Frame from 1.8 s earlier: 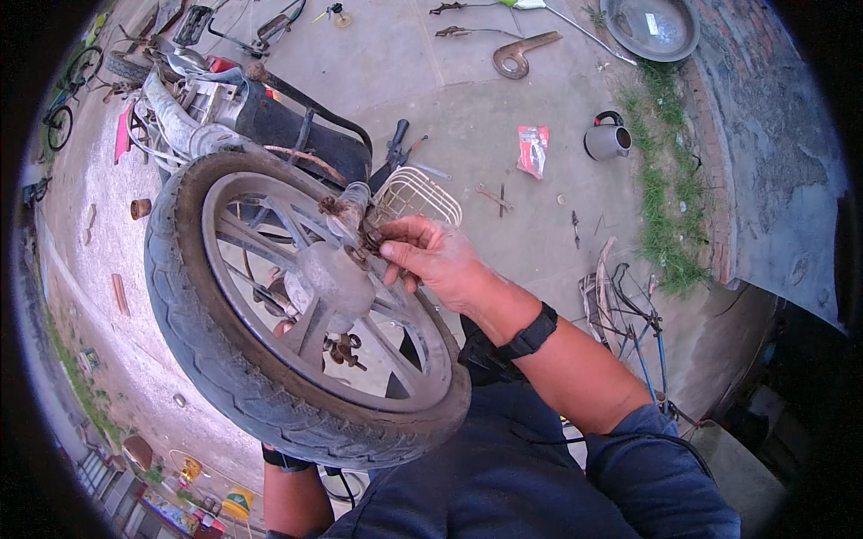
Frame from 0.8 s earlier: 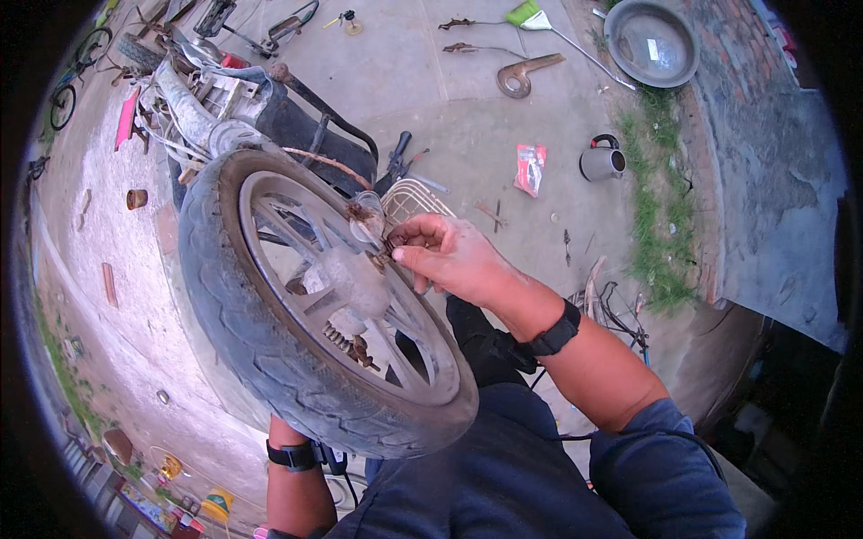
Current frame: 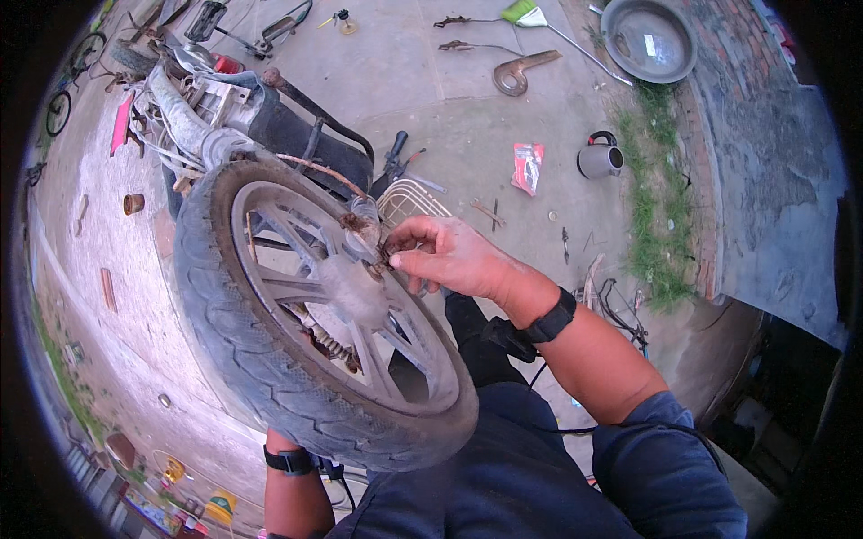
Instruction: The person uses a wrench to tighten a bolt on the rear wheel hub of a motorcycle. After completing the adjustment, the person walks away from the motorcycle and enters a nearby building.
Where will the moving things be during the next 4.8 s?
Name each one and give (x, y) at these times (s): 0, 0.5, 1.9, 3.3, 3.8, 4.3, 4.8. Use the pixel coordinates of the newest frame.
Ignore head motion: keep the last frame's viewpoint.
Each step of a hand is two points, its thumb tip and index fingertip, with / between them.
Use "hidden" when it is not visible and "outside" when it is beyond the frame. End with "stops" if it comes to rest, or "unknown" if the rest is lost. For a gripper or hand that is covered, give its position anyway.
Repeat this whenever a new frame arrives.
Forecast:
silver combination wrench: hidden hidden (295, 347) (332, 359) (318, 345) (321, 337) (331, 354)
motorcycle wheel with worn tire: (330, 307) (330, 308) (384, 265) (380, 270) (397, 257) stops
rusty axle nut: hidden hidden (322, 325) (328, 317) (335, 321) (337, 315) (333, 321)
left hand: (295, 338)/(308, 352) (298, 335)/(313, 346) (310, 322)/(331, 333) (330, 328)/(321, 321) (331, 325)/(343, 327) (330, 319)/(351, 333) (336, 329)/(332, 326)
right hand: (395, 261)/(389, 250) (400, 260)/(392, 249) (412, 232)/(417, 241) (418, 238)/(405, 238) (452, 233)/(441, 231) stops

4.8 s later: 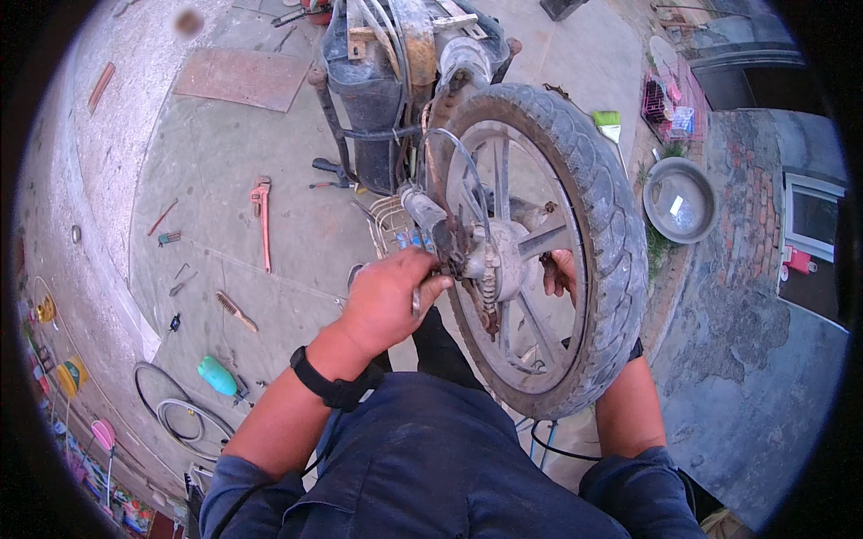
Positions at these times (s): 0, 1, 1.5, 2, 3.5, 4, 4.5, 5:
silver combination wrench: (415, 299) (405, 278) (413, 288) (409, 293) (400, 281) (403, 287) (371, 280) (387, 237)
left hand: (447, 278)/(432, 273) (445, 268)/(441, 290) (442, 273)/(439, 290) (442, 277)/(428, 273) (440, 272)/(431, 284) (443, 278)/(432, 277) (371, 260)/(377, 261) (364, 204)/(380, 215)

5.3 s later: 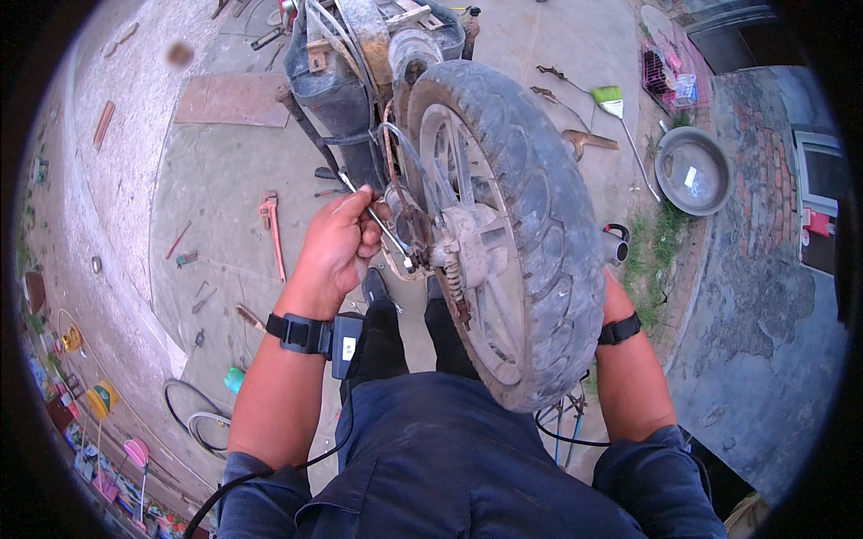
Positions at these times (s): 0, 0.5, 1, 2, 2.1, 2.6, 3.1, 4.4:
silver combination wrench: (375, 218) (370, 213) (415, 327) (379, 237) (379, 243) (377, 288) (380, 276) (319, 293)
left hand: (361, 187)/(376, 202) (372, 193)/(381, 205) (410, 357)/(431, 341) (358, 223)/(364, 214) (352, 237)/(355, 229) (391, 306)/(391, 313) (401, 292)/(401, 301) (325, 298)/(337, 287)
right hand: (560, 247)/(539, 233) (537, 230)/(519, 221) (540, 231)/(522, 224) (539, 230)/(522, 224) (536, 225)/(521, 227) (542, 230)/(523, 223) (618, 235)/(609, 188) (555, 397)/(580, 304)

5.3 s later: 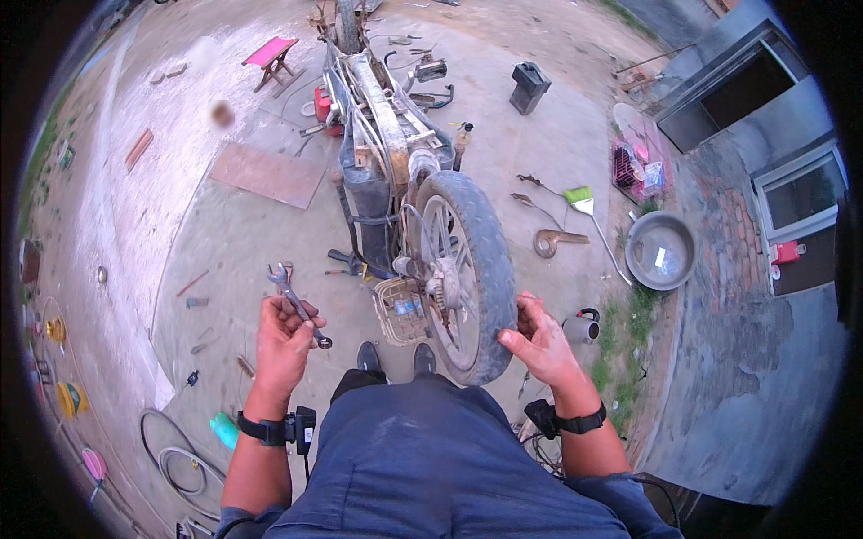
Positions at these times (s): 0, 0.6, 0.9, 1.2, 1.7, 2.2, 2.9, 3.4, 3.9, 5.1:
silver combination wrench: (299, 306) (357, 331) (366, 343) (366, 345) (390, 350) (411, 340) (417, 330) (424, 330) (405, 289) (419, 338)
left hand: (308, 321)/(296, 303) (362, 331)/(353, 316) (371, 338)/(367, 332) (373, 341)/(372, 338) (396, 338)/(398, 343) (413, 319)/(422, 331) (417, 305)/(428, 318) (423, 307)/(431, 322) (394, 290)/(394, 284) (420, 311)/(433, 321)
right hand: (502, 335)/(507, 302) (507, 288)/(507, 271) (495, 292)/(492, 276) (495, 288)/(493, 269) (495, 269)/(483, 259) (502, 264)/(485, 260) (507, 265)/(493, 269) (493, 275)/(495, 274) (502, 277)/(494, 283) (496, 282)/(491, 281)

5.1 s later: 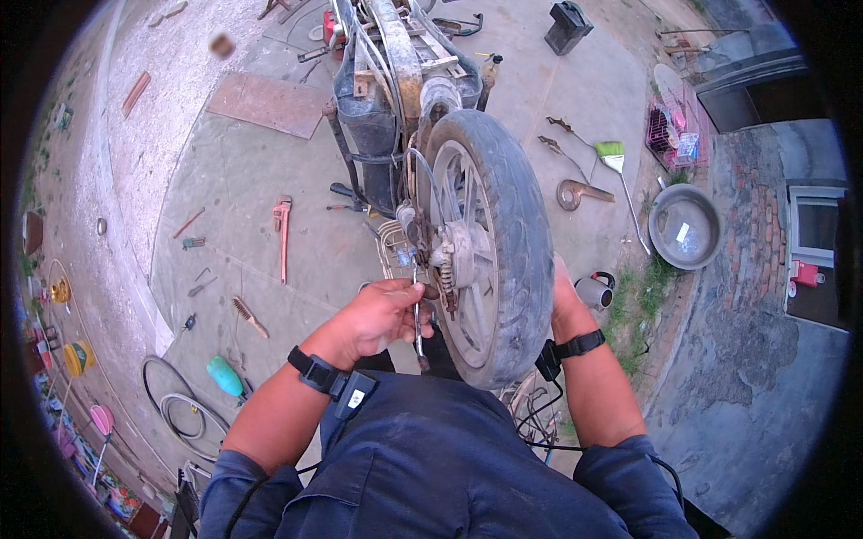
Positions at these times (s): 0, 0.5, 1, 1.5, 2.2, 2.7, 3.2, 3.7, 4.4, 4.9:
silver combination wrench: (417, 317) (409, 250) (415, 316) (419, 320) (403, 255) (420, 313) (418, 307) (400, 281) (420, 312) (409, 255)
left hand: (420, 284)/(435, 295) (399, 265)/(399, 260) (422, 298)/(427, 310) (425, 288)/(435, 305) (391, 263)/(391, 258) (425, 291)/(435, 304) (426, 286)/(432, 298) (401, 290)/(395, 290) (426, 284)/(437, 300) (397, 268)/(396, 264)

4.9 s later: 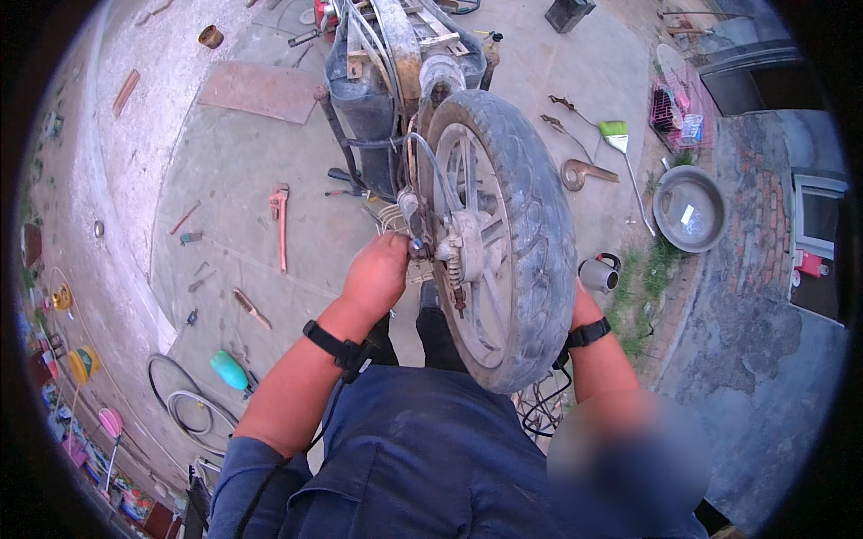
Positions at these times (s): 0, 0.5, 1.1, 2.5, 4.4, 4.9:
silver combination wrench: (411, 245) (429, 314) (426, 307) (426, 312) (413, 242) (415, 306)
left hand: (400, 259)/(398, 255) (438, 291)/(447, 305) (434, 281)/(441, 298) (435, 291)/(443, 306) (404, 252)/(398, 247) (424, 298)/(425, 310)

